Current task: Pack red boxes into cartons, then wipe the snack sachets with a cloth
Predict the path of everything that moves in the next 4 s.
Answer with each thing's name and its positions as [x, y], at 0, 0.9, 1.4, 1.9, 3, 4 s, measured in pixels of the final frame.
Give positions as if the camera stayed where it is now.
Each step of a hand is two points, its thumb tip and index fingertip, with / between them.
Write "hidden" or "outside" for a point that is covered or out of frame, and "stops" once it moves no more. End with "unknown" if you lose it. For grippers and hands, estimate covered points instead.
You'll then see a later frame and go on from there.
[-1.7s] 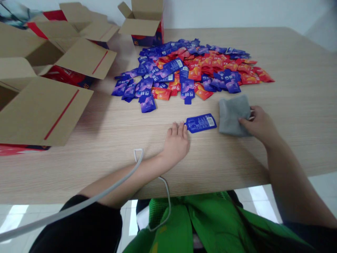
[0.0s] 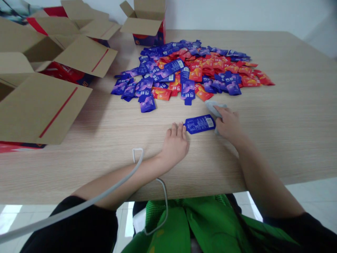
gray cloth: [216, 109] [214, 110] [187, 116] [215, 109] [208, 104] [190, 113]
right hand: [218, 117]/[213, 105] [215, 119]/[210, 108] [189, 131]/[180, 121] [217, 120]/[213, 107] [209, 118]/[204, 105] [194, 126]/[187, 115]

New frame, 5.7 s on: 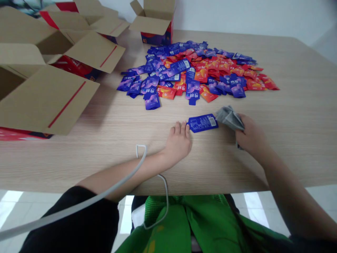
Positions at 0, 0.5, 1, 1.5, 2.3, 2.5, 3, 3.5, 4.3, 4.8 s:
gray cloth: [230, 119] [195, 115] [212, 109] [213, 121] [190, 126] [201, 123] [187, 119] [215, 117] [203, 115] [200, 108]
right hand: [236, 128]/[230, 113] [197, 125]/[190, 115] [216, 121]/[212, 108] [215, 127]/[212, 118] [193, 133]/[188, 121] [207, 131]/[200, 121] [193, 124]/[191, 110] [217, 124]/[215, 113] [208, 125]/[204, 111] [207, 119]/[201, 104]

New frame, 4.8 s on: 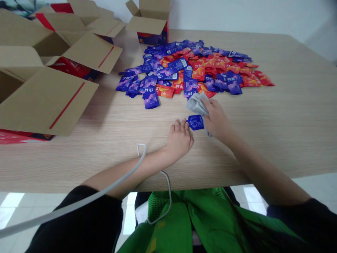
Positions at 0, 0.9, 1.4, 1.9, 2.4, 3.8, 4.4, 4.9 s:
gray cloth: [198, 105] [214, 108] [200, 112] [216, 114] [227, 110] [214, 116] [209, 116] [183, 122]
purple snack sachet: [197, 122] [197, 122] [197, 122] [206, 119] [205, 116] [203, 126] stops
left hand: [191, 135]/[186, 123] [189, 136]/[186, 123] [188, 135]/[186, 123] [194, 127]/[185, 124] [187, 124]/[190, 124] [196, 145]/[189, 127] [196, 145]/[189, 127] [196, 146]/[188, 131]
right hand: [205, 116]/[199, 101] [216, 116]/[213, 104] [205, 122]/[201, 111] [221, 119]/[213, 110] [227, 115]/[221, 108] [220, 124]/[215, 112] [214, 126]/[210, 115] [194, 128]/[185, 118]

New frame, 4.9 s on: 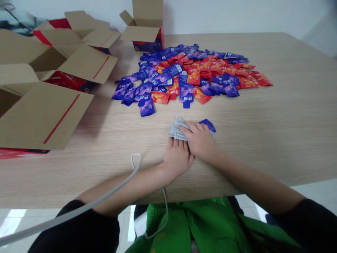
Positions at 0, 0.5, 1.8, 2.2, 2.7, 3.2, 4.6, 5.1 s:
gray cloth: [180, 129] [208, 117] [160, 108] [182, 93] [186, 115] [185, 121] [191, 117] [189, 125]
purple snack sachet: [206, 126] [206, 126] [137, 115] [134, 113] [137, 112] stops
purple snack sachet: [186, 93] [186, 93] [186, 93] [184, 102] [176, 102] [184, 132] [188, 136] [184, 137]
left hand: [194, 153]/[186, 137] [194, 153]/[186, 134] [154, 116]/[142, 108] [156, 114]/[146, 104] [179, 116]/[173, 107] [188, 147]/[187, 131] [191, 153]/[180, 136] [190, 154]/[181, 136]
right hand: [191, 135]/[182, 125] [214, 126]/[207, 114] [159, 115]/[156, 108] [187, 98]/[183, 90] [188, 114]/[178, 107] [193, 127]/[185, 118] [199, 129]/[191, 115] [198, 136]/[191, 123]

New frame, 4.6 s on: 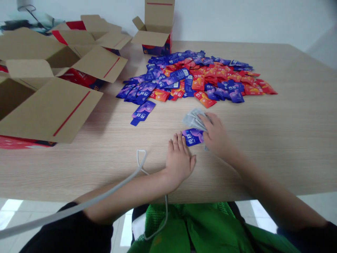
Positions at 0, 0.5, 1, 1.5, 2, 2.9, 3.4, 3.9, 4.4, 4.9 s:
gray cloth: [196, 119] [194, 127] [199, 119] [197, 126] [186, 128] [214, 119] [202, 125] [193, 128] [204, 136] [208, 122]
right hand: [203, 132]/[196, 118] [202, 138]/[195, 126] [205, 132]/[196, 117] [204, 137]/[197, 126] [197, 137]/[188, 126] [218, 128]/[207, 116] [208, 137]/[202, 125] [204, 140]/[194, 129] [214, 149]/[203, 137] [216, 131]/[203, 121]

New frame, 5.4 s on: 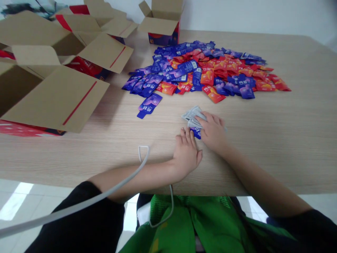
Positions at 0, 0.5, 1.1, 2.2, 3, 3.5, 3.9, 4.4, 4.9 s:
gray cloth: [194, 117] [211, 123] [197, 123] [204, 123] [197, 122] [217, 118] [197, 123] [223, 121] [200, 122]
purple snack sachet: [196, 132] [205, 136] [201, 137] stops
right hand: [203, 128]/[195, 118] [220, 133]/[214, 122] [204, 135]/[198, 122] [211, 136]/[208, 121] [204, 135]/[200, 121] [222, 129]/[215, 114] [204, 134]/[199, 121] [229, 129]/[222, 117] [207, 134]/[201, 121]

